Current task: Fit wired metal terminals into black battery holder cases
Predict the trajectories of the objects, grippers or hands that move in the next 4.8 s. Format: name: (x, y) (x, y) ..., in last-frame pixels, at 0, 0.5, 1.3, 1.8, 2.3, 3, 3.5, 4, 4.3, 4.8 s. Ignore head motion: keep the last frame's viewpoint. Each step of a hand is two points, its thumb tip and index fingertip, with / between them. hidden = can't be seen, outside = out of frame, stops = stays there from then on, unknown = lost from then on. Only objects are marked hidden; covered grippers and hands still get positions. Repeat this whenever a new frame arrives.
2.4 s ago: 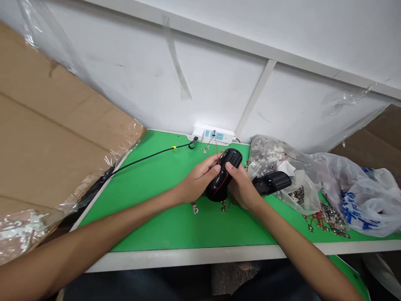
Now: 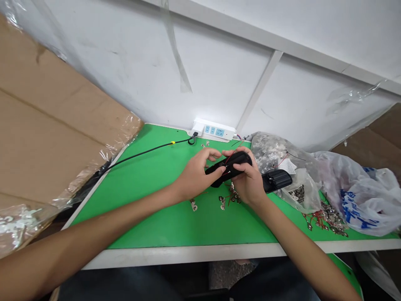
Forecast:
black battery holder case with wires: (228, 168) (227, 172) (234, 176) (236, 186) (239, 188) (227, 171) (219, 154) (215, 160) stops
left hand: (224, 168)/(222, 158) (228, 170)/(230, 165) (227, 178)/(230, 166) (220, 189)/(233, 175) (221, 189)/(237, 175) (211, 167)/(227, 166) (204, 156)/(220, 151) (210, 162)/(219, 153) (209, 162)/(219, 151) (209, 162)/(219, 146)
right hand: (235, 166)/(239, 152) (233, 169)/(236, 153) (233, 178)/(240, 153) (217, 194)/(233, 164) (220, 189)/(238, 163) (217, 203)/(225, 144) (230, 157)/(222, 157) (227, 160)/(221, 154) (227, 162)/(222, 153) (226, 165)/(222, 168)

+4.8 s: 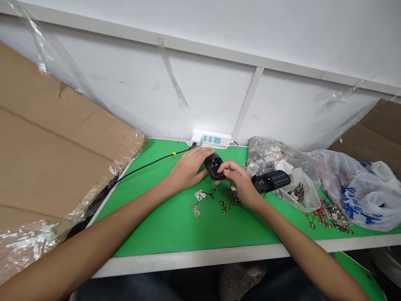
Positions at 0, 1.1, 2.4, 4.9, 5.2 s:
left hand: (209, 169)/(216, 153) (209, 170)/(216, 158) (211, 171)/(208, 165) stops
right hand: (223, 170)/(220, 173) (211, 190)/(215, 174) unknown

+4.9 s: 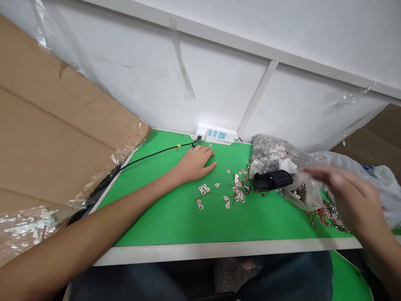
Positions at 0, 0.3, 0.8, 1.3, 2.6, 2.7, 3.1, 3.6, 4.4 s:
black battery holder case: (273, 180) (273, 180) (273, 180) (273, 180) (231, 168) (229, 174) (233, 173) (230, 169) (202, 140)
left hand: (216, 164)/(214, 158) (215, 164)/(213, 158) (216, 164)/(214, 157) (216, 164)/(213, 157) (215, 168)/(226, 149) (215, 172)/(230, 157) (224, 184)/(233, 156) (225, 179)/(228, 149) (205, 138)/(203, 141)
right hand: (317, 168)/(306, 159) (289, 156)/(298, 153) (305, 163)/(318, 168) (301, 161)/(309, 148) (232, 153)/(214, 160) (231, 156)/(214, 164) (237, 157)/(214, 169) (233, 168)/(221, 157) (212, 193)/(212, 190)

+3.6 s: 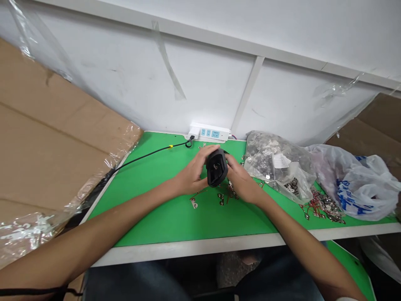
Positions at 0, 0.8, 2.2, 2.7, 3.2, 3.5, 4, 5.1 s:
black battery holder case: (217, 167) (189, 141) (207, 161) (205, 165) (206, 169) (207, 168) (208, 168) (209, 161)
metal terminal with black wire: hidden (201, 194) (200, 198) (213, 179) (217, 174) (219, 173) (219, 174) (217, 170)
left hand: (216, 177)/(218, 148) (196, 138)/(195, 141) (201, 160)/(214, 154) (203, 166)/(212, 158) (200, 164)/(208, 159) (200, 163)/(208, 158) (200, 162)/(209, 158) (197, 157)/(207, 148)
right hand: (222, 166)/(212, 156) (205, 191)/(206, 189) (199, 205)/(201, 200) (214, 171)/(217, 170) (218, 172)/(219, 171) (220, 173)/(220, 173) (222, 175)/(221, 175) (216, 170)/(218, 167)

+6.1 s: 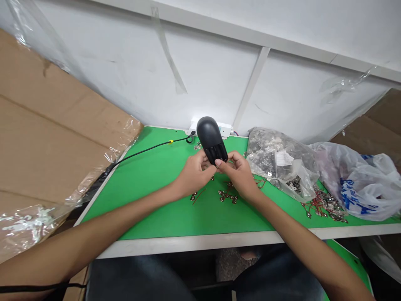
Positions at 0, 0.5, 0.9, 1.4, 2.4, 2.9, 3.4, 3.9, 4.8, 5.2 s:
black battery holder case: (212, 140) (213, 142) (215, 144) (218, 150) (220, 151) (219, 148) (221, 150) (219, 151) (216, 150) (207, 145)
metal terminal with black wire: hidden hidden (220, 167) (220, 173) (219, 175) (222, 172) (222, 176) (222, 178) hidden hidden
left hand: (220, 167)/(221, 156) (222, 169)/(218, 156) (219, 171)/(218, 157) (217, 177)/(220, 164) (219, 179)/(220, 167) (222, 178)/(221, 159) unknown
right hand: (217, 161)/(222, 163) (214, 164)/(222, 165) (219, 166)/(219, 154) (220, 173)/(220, 157) (221, 174)/(221, 161) (226, 172)/(224, 164) (225, 175)/(225, 167) (223, 176)/(222, 168) (226, 158)/(226, 166) (219, 183)/(224, 178)

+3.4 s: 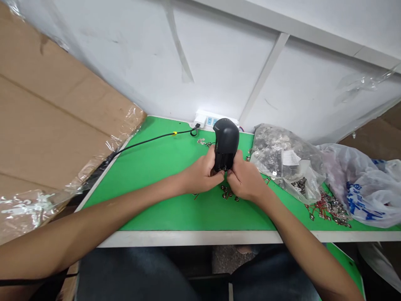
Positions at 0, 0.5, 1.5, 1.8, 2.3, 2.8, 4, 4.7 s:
black battery holder case: (226, 145) (224, 146) (221, 145) (212, 139) (209, 142) (208, 140) (193, 132) (203, 137)
right hand: (229, 172)/(228, 163) (226, 172)/(226, 164) (232, 154)/(231, 163) (223, 179)/(228, 174) (218, 178)/(213, 173) (208, 193)/(201, 182) (232, 161)/(228, 158) (225, 163)/(227, 163)

